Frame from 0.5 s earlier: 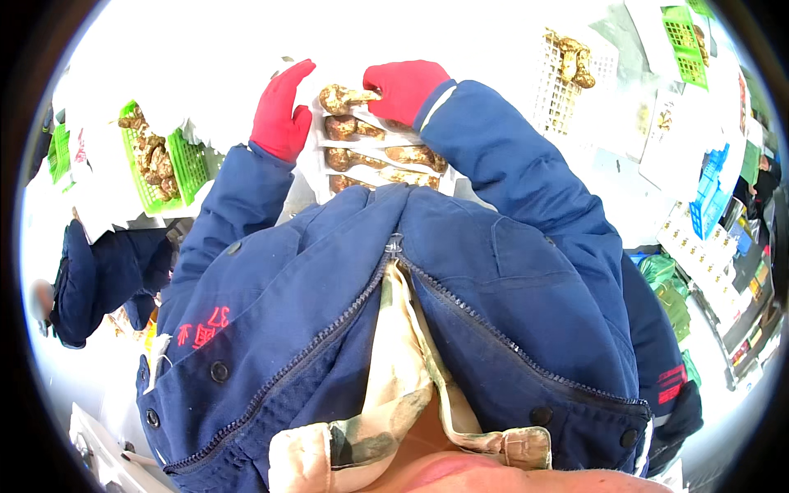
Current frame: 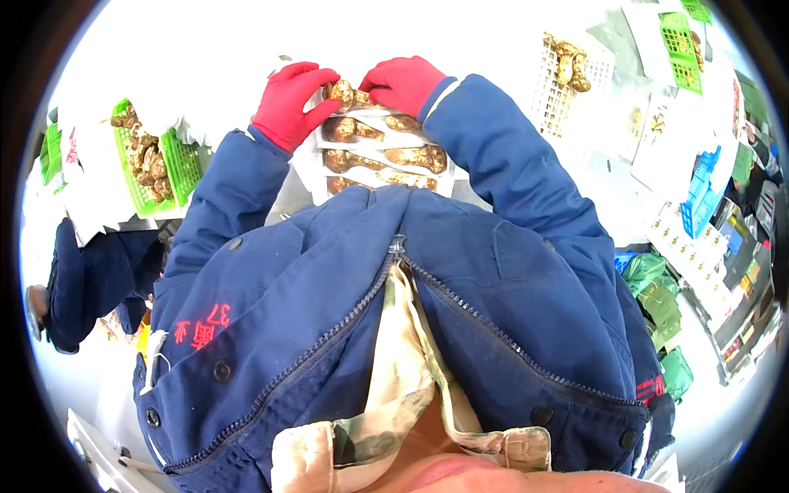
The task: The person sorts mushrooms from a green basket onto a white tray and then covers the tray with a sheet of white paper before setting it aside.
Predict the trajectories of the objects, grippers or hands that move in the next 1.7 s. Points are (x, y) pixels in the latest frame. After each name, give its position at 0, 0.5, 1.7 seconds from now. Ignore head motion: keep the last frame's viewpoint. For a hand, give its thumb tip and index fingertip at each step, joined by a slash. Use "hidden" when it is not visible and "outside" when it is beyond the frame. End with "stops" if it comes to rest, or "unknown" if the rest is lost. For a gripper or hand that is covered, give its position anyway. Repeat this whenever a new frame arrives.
brown matsutake mushroom: (348, 95) (343, 92) (377, 102)
left hand: (329, 102)/(333, 75) (333, 96)/(329, 73) (368, 102)/(368, 69)
right hand: (370, 97)/(364, 87) (361, 100)/(359, 86) outside

